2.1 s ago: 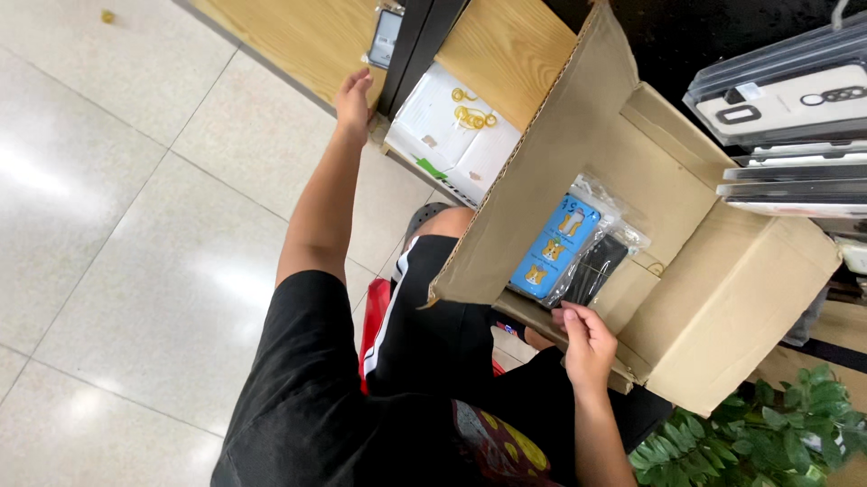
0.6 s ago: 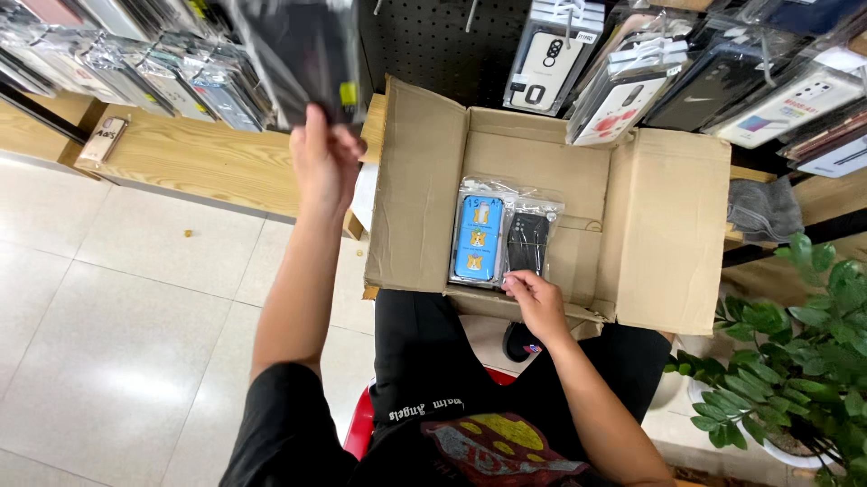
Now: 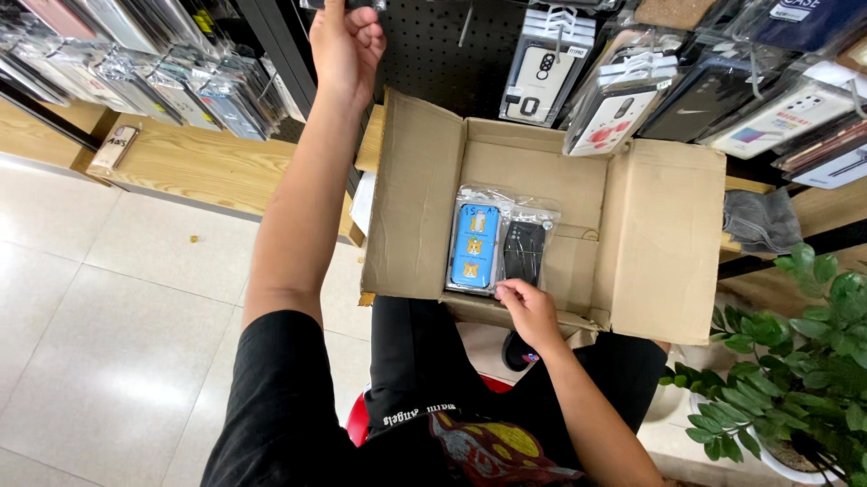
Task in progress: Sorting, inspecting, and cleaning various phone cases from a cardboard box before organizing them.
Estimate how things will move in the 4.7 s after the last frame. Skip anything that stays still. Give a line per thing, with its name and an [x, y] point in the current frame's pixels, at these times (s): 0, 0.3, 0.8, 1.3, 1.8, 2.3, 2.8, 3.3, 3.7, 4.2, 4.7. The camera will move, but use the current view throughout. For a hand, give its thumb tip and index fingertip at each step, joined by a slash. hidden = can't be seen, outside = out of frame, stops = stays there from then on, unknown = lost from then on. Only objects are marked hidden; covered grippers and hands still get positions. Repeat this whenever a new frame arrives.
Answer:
white phone case in clear retail box: [538, 81] [538, 81] [538, 81] [535, 86] [518, 89] [521, 124] [514, 172] [489, 287] [482, 309] [465, 326] [476, 330]
stack of packaged phone cases: [547, 68] [547, 68] [547, 68] [538, 78] [522, 82] [527, 115] [518, 162] [492, 277] [498, 301] [486, 322] [495, 329]
left hand: outside/[346, 10] outside [511, 96]/[484, 52] [541, 87]/[535, 61] [527, 76]/[524, 51] [530, 116]/[528, 78] [524, 166]/[518, 128] [493, 269]/[483, 253] [484, 294]/[481, 274] [454, 296]/[482, 298] [465, 307]/[490, 310]
right hand: [501, 290]/[494, 287] [499, 290]/[493, 287] [499, 293]/[493, 290] [501, 292]/[494, 290] [501, 291]/[493, 289] [500, 290]/[493, 289] [507, 288]/[501, 278] [523, 323]/[538, 275] [496, 353]/[539, 304] [505, 362]/[515, 323] [509, 360]/[512, 328]

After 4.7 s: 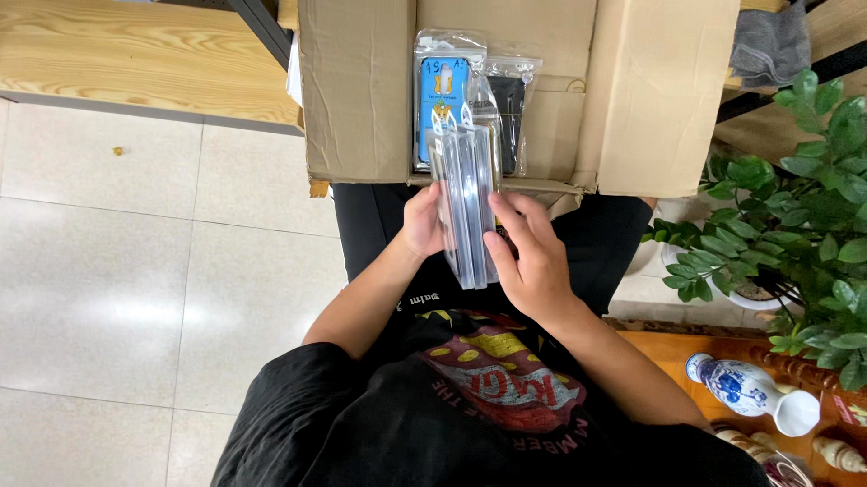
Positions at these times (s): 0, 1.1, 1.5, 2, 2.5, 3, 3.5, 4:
white phone case in clear retail box: [451, 208] [407, 261] [391, 271] [388, 268] [392, 263] [397, 259] [429, 229] [440, 220]
stack of packaged phone cases: [473, 204] [406, 251] [387, 262] [385, 262] [387, 260] [384, 260] [391, 266] [392, 268]
left hand: [437, 184]/[465, 184] [395, 245]/[369, 211] [377, 251]/[347, 226] [369, 245]/[335, 223] [374, 232]/[343, 203] [369, 225]/[343, 204] [396, 233]/[376, 198] [433, 213]/[426, 206]
right hand: [490, 234]/[491, 198] [429, 275]/[439, 218] [411, 279]/[411, 226] [410, 275]/[415, 236] [413, 267]/[417, 242] [416, 259]/[420, 245] [451, 236]/[456, 220] [639, 171]/[653, 156]

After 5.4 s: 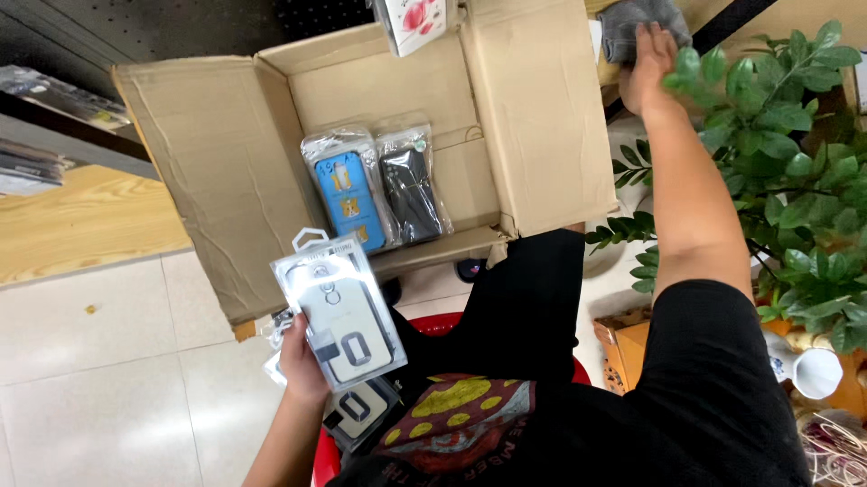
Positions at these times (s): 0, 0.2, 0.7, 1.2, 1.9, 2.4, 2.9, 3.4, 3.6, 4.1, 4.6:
white phone case in clear retail box: [340, 318] [333, 321] [344, 309] [330, 367] [331, 385] [335, 389] [329, 419] stops
stack of packaged phone cases: [345, 392] [345, 392] [345, 392] [345, 392] [331, 378] [334, 382] [327, 418] stops
gray cleaning cloth: [641, 27] [640, 26] [639, 99] [637, 214] [457, 338] [427, 351] [386, 388] [399, 357] [396, 351] [394, 357] [401, 379]
left hand: [302, 318]/[333, 295] [293, 320]/[320, 295] [308, 311]/[330, 285] [304, 378]/[244, 353] [307, 382]/[267, 352] [327, 378]/[254, 347] [410, 379]/[375, 318] [350, 318]/[353, 327] [329, 301]/[339, 322] [315, 301]/[333, 327] [320, 312]/[340, 335]
right hand: [618, 70]/[638, 28] [615, 61]/[625, 44] unknown

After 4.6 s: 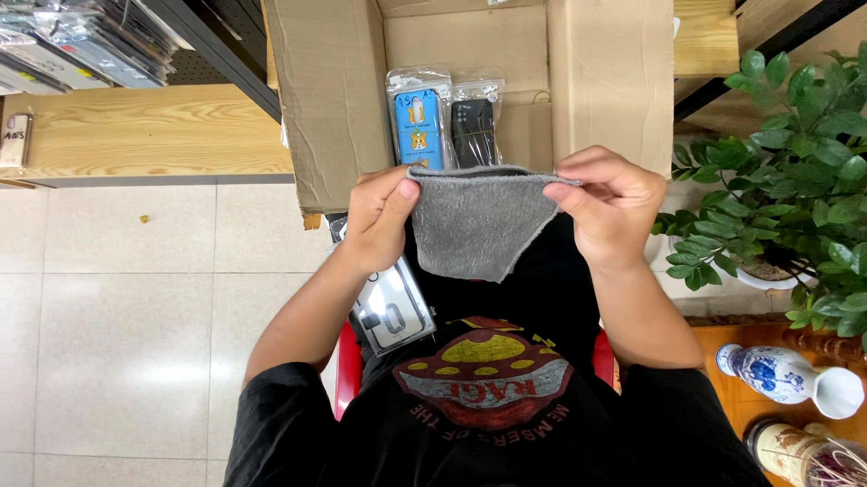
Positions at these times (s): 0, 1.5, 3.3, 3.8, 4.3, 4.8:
gray cleaning cloth: [480, 219] [462, 176] [490, 65] [471, 205] [507, 208] [495, 220]
left hand: [403, 178]/[411, 211] [395, 103]/[418, 108] [435, 18]/[401, 1] [435, 158]/[422, 153] [354, 228]/[336, 221] [369, 284]/[336, 282]
right hand: [547, 185]/[562, 171] [499, 169]/[485, 163] unknown

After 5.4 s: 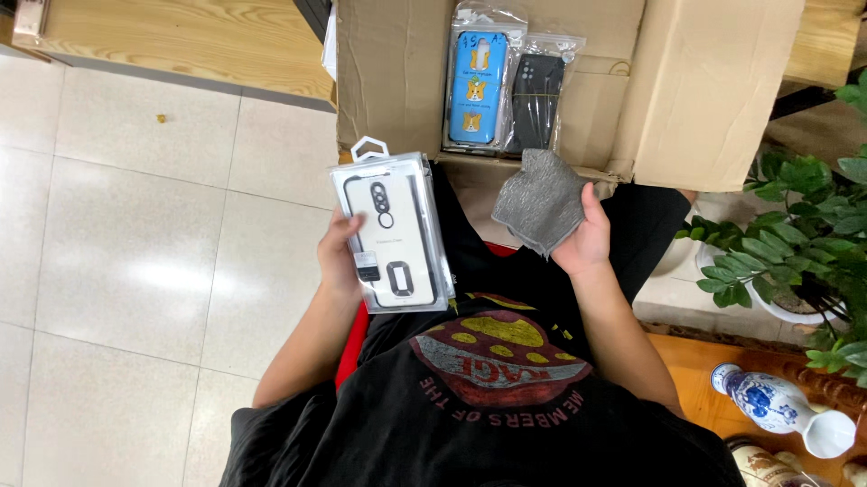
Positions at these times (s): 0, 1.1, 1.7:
white phone case in clear retail box: [392, 235] [503, 193] [512, 157]
gray cleaning cloth: [542, 202] [538, 138] [496, 219]
left hand: [368, 216]/[378, 188] [473, 140]/[540, 138] [424, 92]/[540, 74]
right hand: [586, 177]/[554, 174] [476, 227]/[478, 150] [456, 269]/[446, 225]

